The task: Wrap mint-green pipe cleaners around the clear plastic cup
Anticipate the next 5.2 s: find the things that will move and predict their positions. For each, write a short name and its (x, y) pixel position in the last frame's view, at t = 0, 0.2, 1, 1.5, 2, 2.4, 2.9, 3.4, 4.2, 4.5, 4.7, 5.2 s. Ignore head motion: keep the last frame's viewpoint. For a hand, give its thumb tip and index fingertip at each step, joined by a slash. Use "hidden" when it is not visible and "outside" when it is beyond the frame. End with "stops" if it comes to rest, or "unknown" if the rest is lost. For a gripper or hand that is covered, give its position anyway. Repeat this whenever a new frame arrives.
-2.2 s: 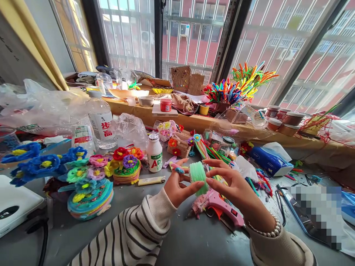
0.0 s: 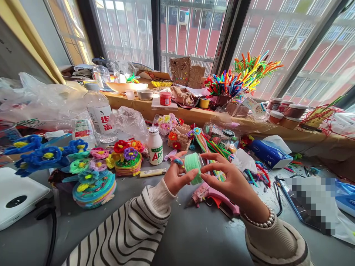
left hand: (198, 169)/(188, 154) (194, 166)/(189, 152) (189, 173)/(189, 149) (187, 175)/(188, 150) (187, 174)/(187, 150) (191, 176)/(190, 150) (191, 175)/(190, 150) (191, 176)/(190, 150) (194, 172)/(191, 150) stops
right hand: (201, 177)/(199, 177) (201, 180)/(199, 177) (200, 186)/(199, 180) (201, 186)/(203, 182) (201, 185)/(205, 183) (201, 184)/(205, 182) (201, 183)/(205, 182) (201, 183)/(205, 182) (201, 181)/(201, 179) stops

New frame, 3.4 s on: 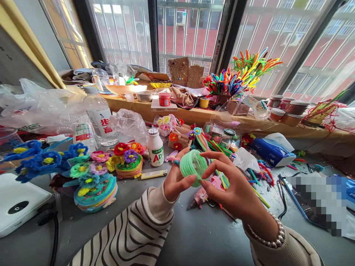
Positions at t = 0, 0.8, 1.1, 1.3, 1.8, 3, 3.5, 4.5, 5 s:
left hand: (193, 177)/(191, 151) (195, 174)/(192, 151) (196, 173)/(192, 151) (196, 174)/(194, 152) (197, 172)/(194, 152) (198, 170)/(184, 148) stops
right hand: (203, 184)/(206, 183) (202, 182)/(202, 180) (202, 181)/(203, 180) (201, 181)/(203, 181) (203, 179)/(205, 179) (205, 172)/(207, 173) stops

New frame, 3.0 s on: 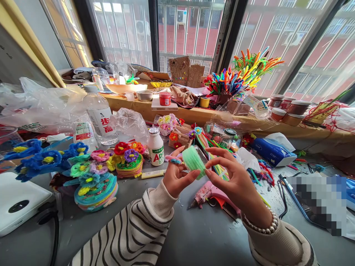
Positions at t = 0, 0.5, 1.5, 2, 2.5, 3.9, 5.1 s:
clear plastic cup wrapped in mint-green pipe cleaners: (194, 162) (193, 161) (193, 162) (193, 162) (193, 161) (199, 162) (207, 175)
left hand: (199, 170)/(185, 148) (198, 169)/(185, 147) (198, 170)/(184, 146) (199, 170)/(184, 147) (198, 169)/(184, 149) (202, 177)/(189, 147) (201, 175)/(203, 168)
right hand: (206, 171)/(207, 172) (206, 172)/(206, 171) (206, 172)/(206, 172) (205, 172)/(206, 172) (205, 171)/(205, 170) (213, 161)/(209, 164) (211, 171)/(210, 174)

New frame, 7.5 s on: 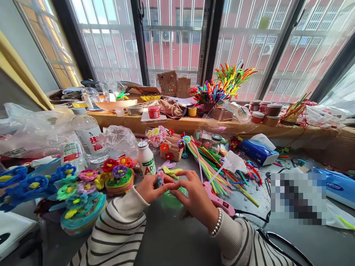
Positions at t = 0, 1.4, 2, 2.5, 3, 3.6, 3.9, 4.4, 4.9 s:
clear plastic cup wrapped in mint-green pipe cleaners: (175, 197) (178, 193) (175, 188) (174, 184) (176, 189) stops
left hand: (173, 184)/(173, 186) (176, 191)/(173, 192) (175, 186)/(171, 188) (173, 184)/(170, 185) (173, 196)/(172, 192) (168, 187)/(170, 178) (180, 207)/(177, 201) (178, 210)/(173, 213) (179, 213)/(173, 217)
right hand: (172, 192)/(171, 191) (180, 179)/(178, 183) (196, 169)/(194, 177) unknown

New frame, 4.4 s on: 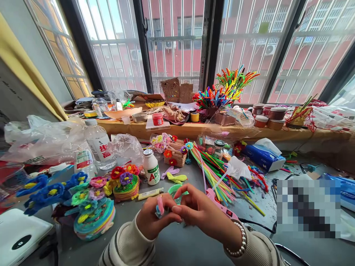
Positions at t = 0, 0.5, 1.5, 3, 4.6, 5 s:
left hand: (180, 218)/(176, 220) (181, 221)/(176, 225) (167, 227)/(165, 242) (165, 190)/(160, 195) (254, 223)/(239, 194) (271, 238)/(242, 200)
right hand: (172, 210)/(174, 201) (174, 210)/(175, 207) (192, 203)/(185, 206) (215, 182)/(215, 177) (210, 174)/(209, 172) (209, 167)/(209, 166)

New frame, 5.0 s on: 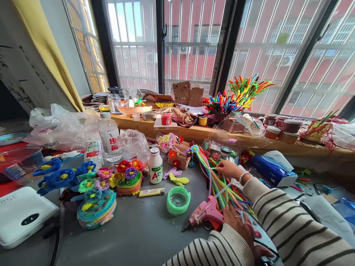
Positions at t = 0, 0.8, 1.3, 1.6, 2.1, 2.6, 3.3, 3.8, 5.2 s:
clear plastic cup wrapped in mint-green pipe cleaners: (178, 200) (178, 200) (178, 200) (178, 200) (183, 198) (206, 202) (205, 201) (204, 201) (200, 189)
mint-green pipe cleaner: hidden (222, 178) (241, 210) (261, 243) (249, 230) hidden hidden hidden (237, 232)
left hand: (277, 260)/(246, 212) (277, 261)/(248, 228) (274, 254)/(249, 220) (209, 212)/(207, 202) (186, 205)/(183, 204) (194, 216)/(195, 211) (199, 207)/(199, 210) (199, 208)/(197, 212) (196, 185)/(204, 182)
right hand: (213, 173)/(213, 172) (231, 200)/(230, 200) unknown

